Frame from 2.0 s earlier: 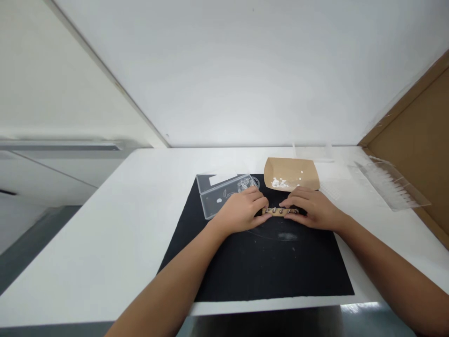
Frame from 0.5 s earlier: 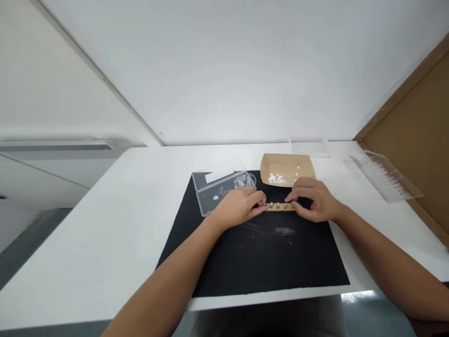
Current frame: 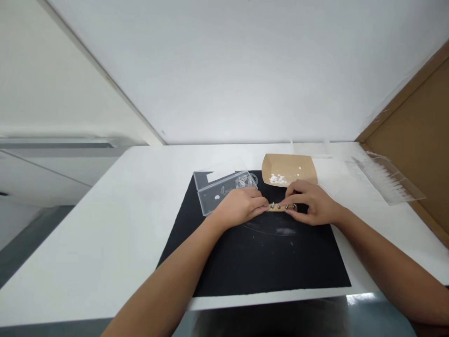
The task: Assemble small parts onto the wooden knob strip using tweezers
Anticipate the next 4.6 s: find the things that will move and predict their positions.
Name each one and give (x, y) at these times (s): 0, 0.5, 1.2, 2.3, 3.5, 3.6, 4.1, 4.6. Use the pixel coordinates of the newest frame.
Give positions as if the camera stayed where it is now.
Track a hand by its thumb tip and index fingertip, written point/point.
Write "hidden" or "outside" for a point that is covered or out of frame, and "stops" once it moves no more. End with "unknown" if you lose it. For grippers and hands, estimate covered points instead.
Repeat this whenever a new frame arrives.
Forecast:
left hand: (268, 207)/(266, 206) (266, 206)/(267, 205) (267, 207)/(263, 207) (282, 209)/(281, 204) (281, 207)/(283, 210) (281, 207)/(283, 210) (283, 205)/(282, 210) (281, 211)/(282, 209)
right hand: (290, 210)/(282, 207) (288, 212)/(273, 203) (290, 209)/(278, 202) (282, 211)/(286, 209) (281, 215)/(287, 213) (282, 215)/(286, 213) (285, 212)/(286, 212) (285, 212)/(285, 211)

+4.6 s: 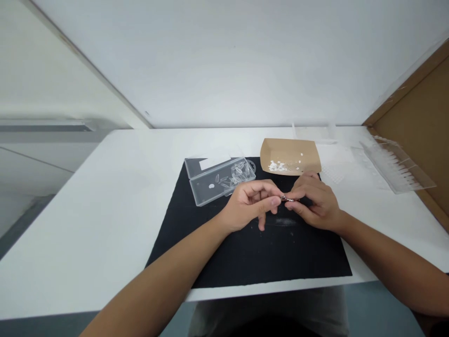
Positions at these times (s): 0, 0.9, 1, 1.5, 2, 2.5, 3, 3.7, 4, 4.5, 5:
left hand: (282, 202)/(282, 199) (282, 196)/(281, 196) (283, 196)/(282, 194) (281, 192)/(278, 192) (278, 194)/(277, 194) (271, 184)/(268, 185) (265, 181)/(268, 190) (275, 187)/(265, 189) (275, 187)/(274, 189) (277, 168)/(284, 165) (280, 150)/(278, 157)
right hand: (286, 203)/(286, 201) (286, 193)/(281, 190) (286, 193)/(282, 191) (287, 191)/(286, 192) (285, 194)/(284, 194) (287, 191)/(286, 191) (295, 177)/(295, 175) (294, 177)/(294, 176) (295, 177)/(295, 176) (299, 179)/(297, 178) (297, 177)/(296, 179)

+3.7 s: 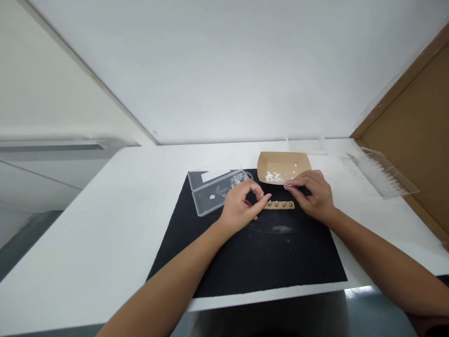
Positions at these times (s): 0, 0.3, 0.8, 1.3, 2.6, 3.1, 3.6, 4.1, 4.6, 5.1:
left hand: (270, 196)/(262, 198) (270, 196)/(270, 197) (272, 179)/(278, 176) (275, 163)/(273, 169) (272, 204)/(274, 199) (261, 205)/(265, 204) (261, 206)/(265, 205) (263, 212)/(264, 203) stops
right hand: (288, 186)/(288, 185) (288, 187)/(288, 185) (291, 188)/(289, 188) (291, 186)/(289, 188) (274, 209)/(277, 200) (314, 165)/(319, 157) (323, 163)/(329, 152) (336, 160)/(336, 157) (321, 181)/(327, 175) (319, 191)/(327, 187)

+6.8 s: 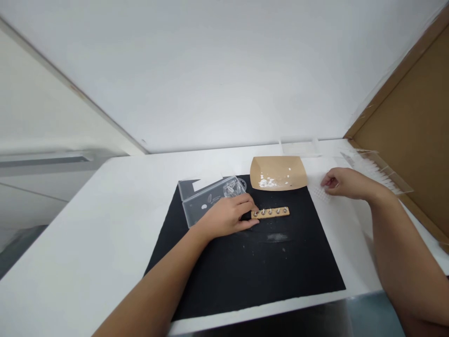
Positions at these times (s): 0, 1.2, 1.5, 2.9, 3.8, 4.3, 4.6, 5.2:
left hand: (257, 221)/(256, 213) (257, 221)/(256, 213) (258, 221)/(257, 214) (265, 222)/(264, 222) (265, 226)/(264, 223) stops
right hand: (329, 192)/(324, 188) (322, 184)/(327, 188) (311, 180)/(315, 182) (265, 214)/(267, 220) (262, 214)/(266, 222) (266, 216)/(266, 223) stops

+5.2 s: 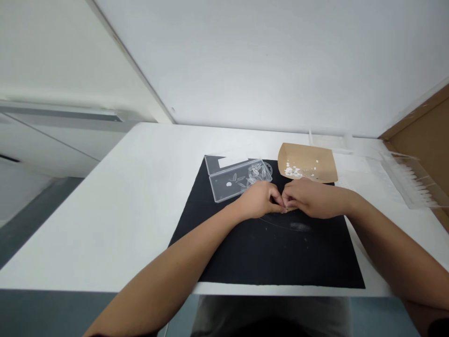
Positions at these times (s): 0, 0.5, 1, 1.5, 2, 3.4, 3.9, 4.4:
right hand: (290, 204)/(292, 211) (289, 204)/(292, 211) (289, 204)/(291, 211) (288, 205)/(290, 210) (288, 207)/(287, 207) (291, 199)/(293, 198) (356, 173)/(357, 175) (352, 187)/(351, 186)

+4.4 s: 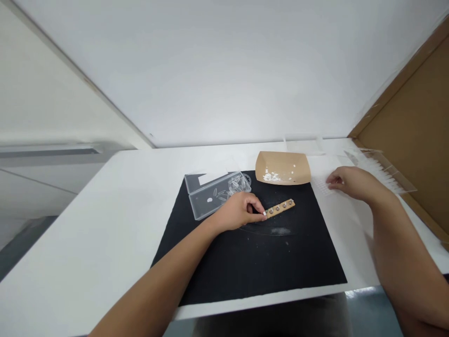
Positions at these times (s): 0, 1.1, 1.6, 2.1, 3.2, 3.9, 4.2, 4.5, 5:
left hand: (268, 220)/(264, 216) (268, 220)/(264, 216) (268, 220)/(263, 216) (268, 219)/(263, 216) (268, 220)/(263, 215) (268, 219)/(264, 216) (273, 221)/(268, 210) (278, 214)/(275, 208) (277, 214)/(278, 212)
right hand: (330, 186)/(329, 185) (331, 189)/(332, 189) (331, 187)/(332, 188) (335, 186)/(335, 185) (334, 184)/(333, 185) (333, 175)/(334, 178) (298, 185)/(300, 188) (279, 211)/(282, 214) (279, 213)/(282, 216)

